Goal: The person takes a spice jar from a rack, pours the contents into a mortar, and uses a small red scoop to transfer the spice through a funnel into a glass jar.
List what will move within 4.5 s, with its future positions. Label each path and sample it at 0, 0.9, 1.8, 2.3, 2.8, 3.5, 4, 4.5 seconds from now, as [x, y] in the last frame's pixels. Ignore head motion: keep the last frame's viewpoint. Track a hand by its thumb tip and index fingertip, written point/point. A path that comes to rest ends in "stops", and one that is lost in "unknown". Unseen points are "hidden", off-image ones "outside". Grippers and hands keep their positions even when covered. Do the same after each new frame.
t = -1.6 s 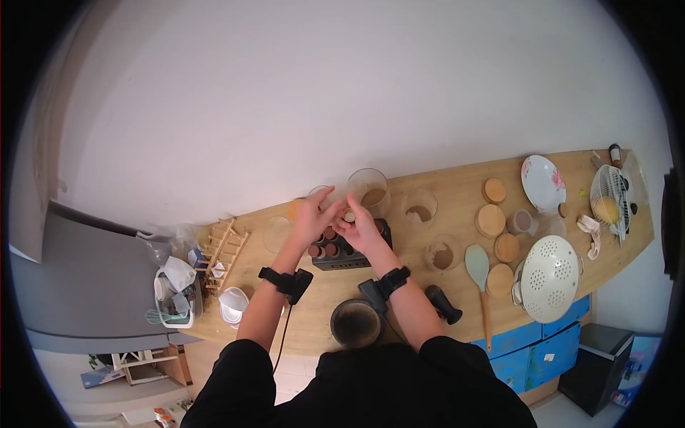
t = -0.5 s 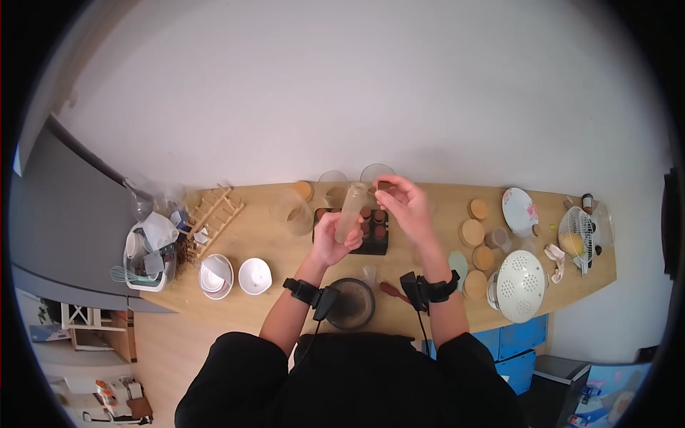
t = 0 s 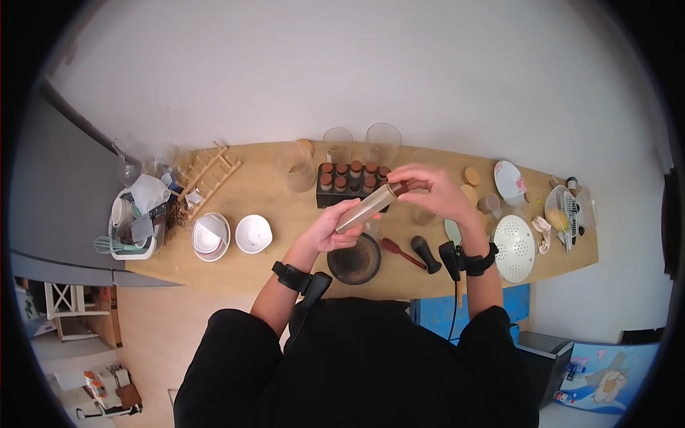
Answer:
clear glass spice tube: [365, 209] [350, 234] [351, 216] [353, 180] [353, 185] stops
brown wooden tube cap: [399, 188] [373, 219] [369, 199] [356, 166] [354, 175] stops
clear glass spice tube: [369, 188] [369, 188] [369, 188] hidden hidden [379, 191] [416, 209] [413, 192]
brown wooden tube cap: [370, 180] [370, 180] [370, 180] hidden hidden [395, 178] [437, 200] [436, 182]
left hand: [354, 198]/[377, 218] [331, 229]/[345, 238] [341, 228]/[339, 209] [301, 240]/[288, 218] [301, 240]/[289, 220] [381, 199]/[374, 177] [430, 218]/[421, 201] [435, 195]/[428, 182]
right hand: [400, 195]/[391, 178] [380, 209]/[361, 212] [368, 206]/[364, 193] [357, 171]/[354, 158] [354, 181]/[352, 170] [388, 165]/[404, 175] [449, 179]/[447, 182] [453, 181]/[451, 175]

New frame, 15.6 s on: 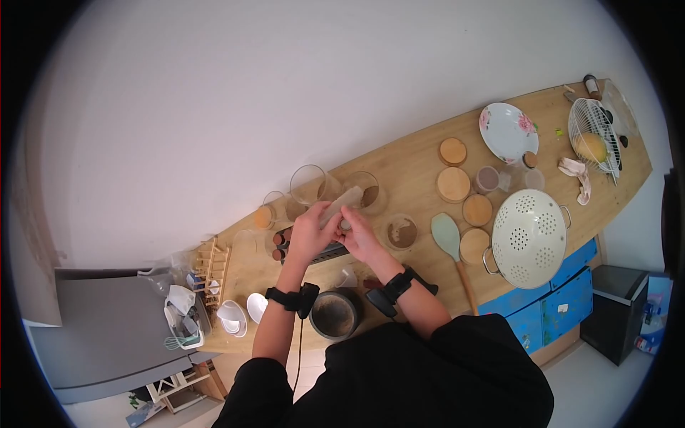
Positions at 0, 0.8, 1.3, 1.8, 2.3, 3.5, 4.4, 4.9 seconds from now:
clear glass spice tube: [341, 204] [340, 208] [340, 205] [339, 210] [344, 208] [333, 220] [341, 202] [340, 202]
left hand: [338, 215]/[327, 203] [337, 216]/[329, 208] [338, 216]/[325, 203] [337, 216]/[329, 210] [335, 213]/[335, 219] [321, 224]/[336, 232] [331, 215]/[328, 205] [331, 215]/[328, 202]

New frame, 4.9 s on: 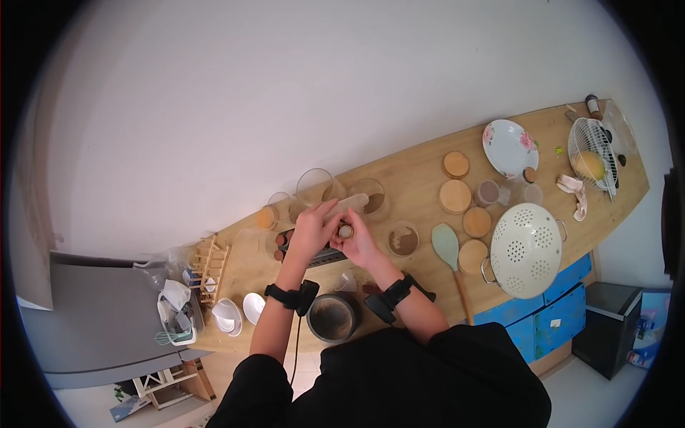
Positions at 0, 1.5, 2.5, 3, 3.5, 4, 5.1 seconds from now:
clear glass spice tube: [348, 205] [322, 333] [318, 327] [314, 320] [303, 258] [310, 253] [324, 247]
brown wooden tube cap: [345, 231] [303, 358] [330, 331] [324, 322] [300, 251] [304, 245] [318, 242]
clear glass spice tube: hidden [292, 288] [292, 288] [292, 288] hidden hidden [319, 304]
brown wooden tube cap: hidden [288, 284] [288, 284] [288, 284] hidden hidden [323, 297]
left hand: [338, 218]/[337, 205] [297, 333]/[303, 349] [270, 338]/[283, 343] [281, 332]/[290, 327] [230, 329]/[234, 320] [234, 333]/[238, 324] [318, 326]/[309, 303]
right hand: [350, 210]/[338, 220] [300, 372]/[285, 367] [327, 338]/[330, 328] [308, 328]/[309, 321] [291, 267]/[281, 255] [299, 260]/[288, 248] [311, 299]/[326, 293]

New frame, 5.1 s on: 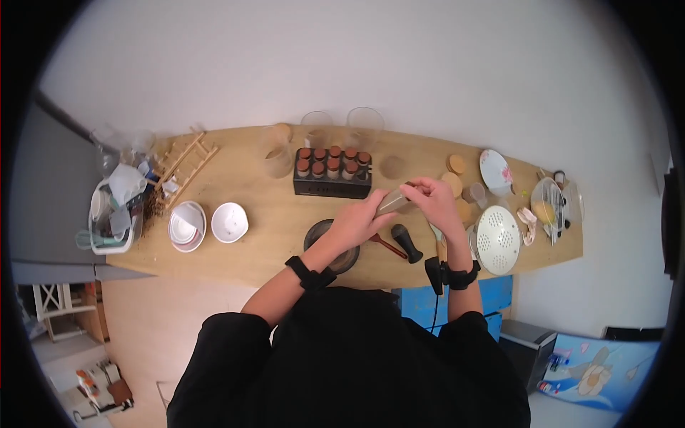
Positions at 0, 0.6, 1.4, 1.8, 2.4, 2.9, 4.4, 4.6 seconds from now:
clear glass spice tube: [392, 201] [421, 214] [423, 198] stops
brown wooden tube cap: [412, 190] [446, 208] [422, 217] [416, 213] stops
left hand: [390, 220]/[385, 197] [423, 224]/[420, 211] [423, 201]/[414, 203] [422, 196]/[414, 199] [427, 201]/[420, 192] stops
right hand: [406, 186]/[411, 189] [446, 217]/[443, 206] [429, 202]/[419, 205] [423, 199]/[415, 199] stops

